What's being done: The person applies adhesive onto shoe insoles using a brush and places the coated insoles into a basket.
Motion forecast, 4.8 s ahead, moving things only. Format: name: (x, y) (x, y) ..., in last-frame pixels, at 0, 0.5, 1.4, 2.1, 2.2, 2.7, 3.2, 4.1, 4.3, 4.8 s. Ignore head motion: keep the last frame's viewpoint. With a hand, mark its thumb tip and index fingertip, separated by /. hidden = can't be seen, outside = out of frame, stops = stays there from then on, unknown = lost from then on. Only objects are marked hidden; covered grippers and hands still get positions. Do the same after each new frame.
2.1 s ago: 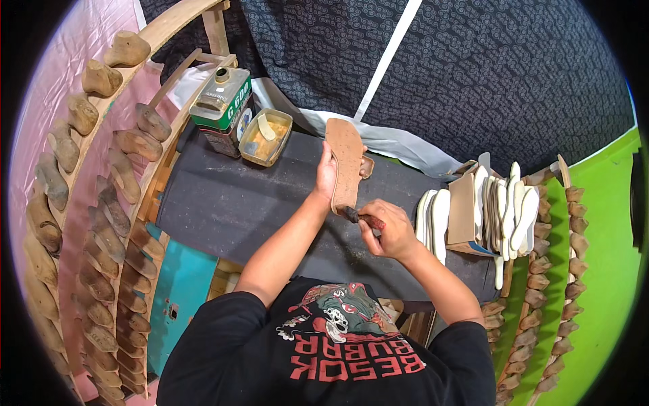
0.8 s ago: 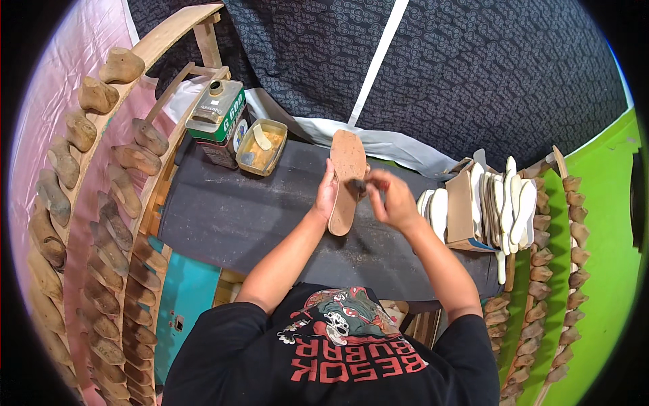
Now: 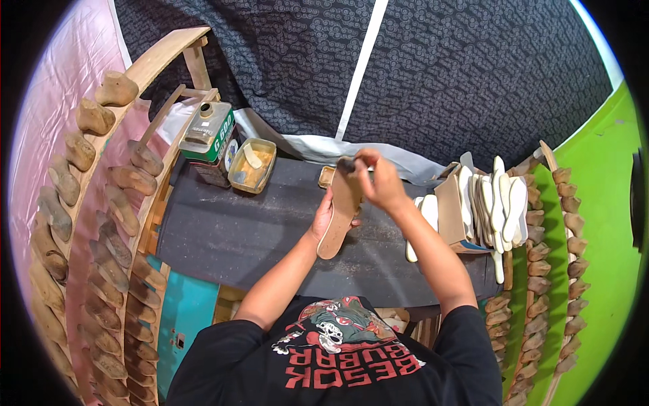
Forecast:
red-handled glue brush: (354, 164) (375, 165) (366, 179) stops
tan insole with white underside: (341, 210) (313, 200) (329, 212) (370, 297) (365, 297) (295, 340) (239, 387) (256, 390) (257, 392) (258, 380)
left hand: (327, 187)/(354, 188) (294, 179)/(322, 179) (310, 189)/(340, 193) (352, 284)/(369, 290) (336, 296)/(356, 297) (252, 360)/(266, 346) outside/(224, 395) outside/(249, 400) (245, 405)/(246, 400) (252, 392)/(256, 389)
right hand: (358, 165)/(360, 156) (379, 159)/(377, 162) (379, 199)/(375, 200) (386, 245)/(369, 256) (381, 243)/(362, 254) (315, 294)/(301, 299) (238, 344)/(238, 352) (248, 358)/(255, 358) (253, 367)/(262, 363) (264, 367)/(258, 357)

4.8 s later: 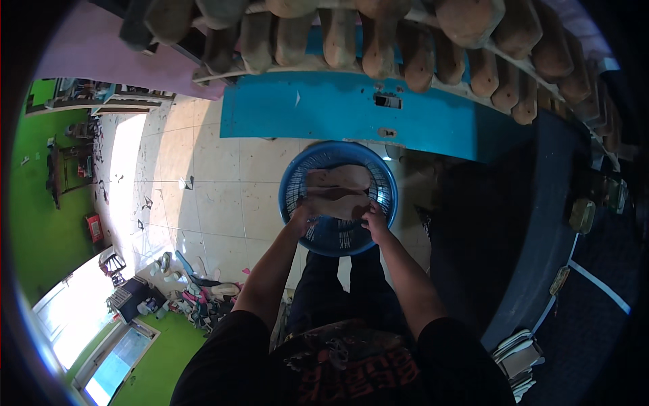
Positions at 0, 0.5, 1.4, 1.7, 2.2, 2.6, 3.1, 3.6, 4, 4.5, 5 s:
left hand: (311, 198)/(311, 197) (316, 197)/(313, 192) (309, 236)/(311, 227) (296, 239)/(303, 232) (318, 202)/(314, 201) (361, 244)/(356, 240) (459, 291)/(455, 289) (512, 332)/(508, 331) (517, 341)/(513, 338) (523, 342)/(515, 340) (528, 349)/(525, 347)
right hand: (362, 213)/(367, 199) (360, 208)/(366, 193) (387, 226)/(386, 223) (400, 247)/(401, 243) (368, 292)/(373, 293) (386, 286)/(391, 281) (485, 352)/(489, 350) (492, 355)/(497, 358) (491, 352)/(496, 354) (497, 355)/(498, 356) (501, 354)/(503, 346)

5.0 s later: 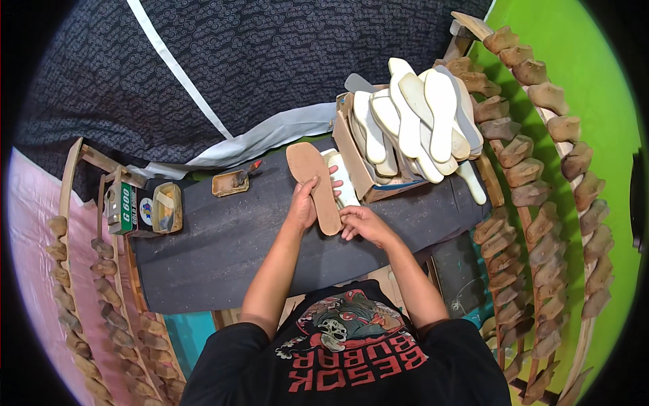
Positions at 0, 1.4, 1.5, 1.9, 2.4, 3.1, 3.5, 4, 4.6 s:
red-handled glue brush: (247, 172) (247, 172) (247, 172) (247, 172) (251, 167) (241, 166) (236, 156) (189, 187) (192, 206)
tan insole with white underside: (315, 187) (321, 205) (314, 211) (266, 231) (225, 229) (218, 218) (226, 212) stops
left hand: (316, 175)/(327, 165) (299, 194)/(328, 193) (292, 201)/(320, 199) (246, 225)/(272, 213) (210, 223)/(232, 212) (204, 211)/(224, 201) (211, 204)/(234, 194) (217, 202)/(238, 192) (218, 199)/(238, 191)
right hand: (342, 219)/(336, 215) (332, 175)/(322, 172) (320, 185)/(312, 176) (281, 185)/(281, 182) (255, 163)/(259, 162) (252, 160)/(251, 157) (248, 149)/(246, 150) (202, 183)/(203, 176) (207, 200)/(208, 195)

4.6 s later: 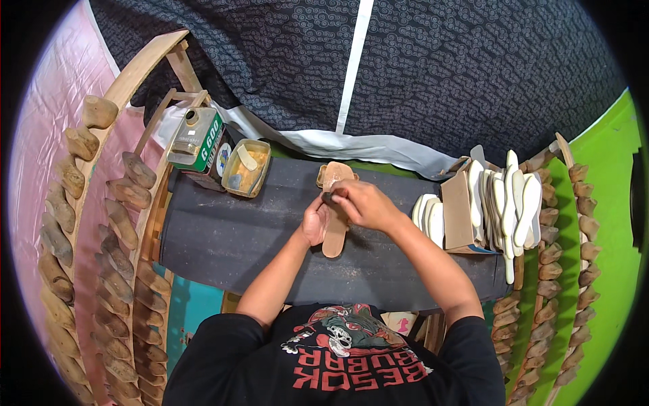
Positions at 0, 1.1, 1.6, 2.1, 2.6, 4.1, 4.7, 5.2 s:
red-handled glue brush: (336, 196) (343, 197) (348, 207) (363, 209) (351, 172) (353, 196) (363, 183) (356, 183)
tan insole with white underside: (336, 211) (337, 213) (338, 217) (338, 216) (308, 219) (334, 216) (345, 214) (344, 218)
left hand: (323, 192)/(347, 193) (324, 196)/(350, 200) (326, 197)/(352, 202) (325, 199)/(352, 203) (289, 204)/(320, 205) (316, 194)/(347, 201) (328, 193)/(358, 202) (330, 197)/(358, 207)
right hand: (340, 194)/(339, 189) (345, 199)/(345, 191) (351, 207)/(349, 200) (368, 207)/(366, 200) (354, 170)/(356, 168) (358, 197)/(357, 191) (367, 189)/(367, 182) (360, 186)/(360, 180)

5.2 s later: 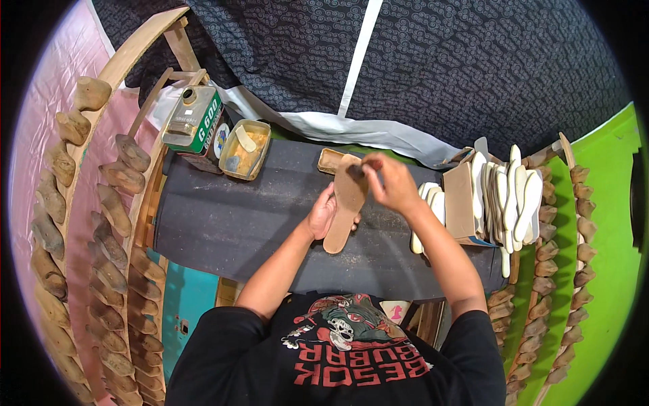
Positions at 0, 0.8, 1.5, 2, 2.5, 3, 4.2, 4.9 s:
red-handled glue brush: (363, 170) (350, 170) (367, 141) (356, 160) (345, 168) (348, 165) (341, 210) (341, 223)
tan insole with white underside: (346, 204) (345, 205) (334, 203) (312, 189) (321, 178) (326, 178) (321, 168) (321, 169)
left hand: (332, 183)/(360, 193) (334, 186)/(359, 196) (320, 186)/(346, 192) (296, 174)/(321, 175) (308, 167)/(330, 164) (312, 166)/(335, 162) (309, 156)/(333, 152) (305, 155)/(331, 149)
right hand: (366, 173)/(366, 166) (353, 173)/(355, 167) (369, 141)/(370, 140) (359, 157)/(361, 156) (348, 171)/(347, 163) (349, 171)/(350, 163) (346, 210)/(345, 200) (343, 223)/(340, 213)

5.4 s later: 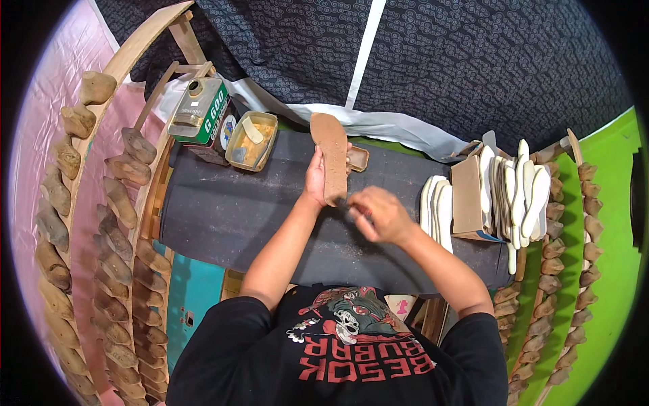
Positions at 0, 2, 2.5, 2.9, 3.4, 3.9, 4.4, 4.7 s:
red-handled glue brush: (350, 205) (385, 149) (374, 157) stops
tan insole with white underside: (333, 158) (312, 155) (304, 178) (330, 207) (365, 283) (303, 327) (289, 368) (293, 369)
left hand: (318, 145)/(342, 139) (296, 144)/(321, 133) (285, 171)/(310, 157) (312, 199)/(340, 187) (342, 281)/(365, 277) (269, 348)/(280, 335) (268, 389)/(276, 379) (279, 388)/(285, 381)
right hand: (355, 208)/(354, 199) (387, 148)/(384, 147) (380, 150)/(376, 152) (386, 161)/(381, 164) (372, 220)/(361, 238) (306, 295)/(307, 300) (292, 339)/(291, 337) (286, 349)/(285, 344)

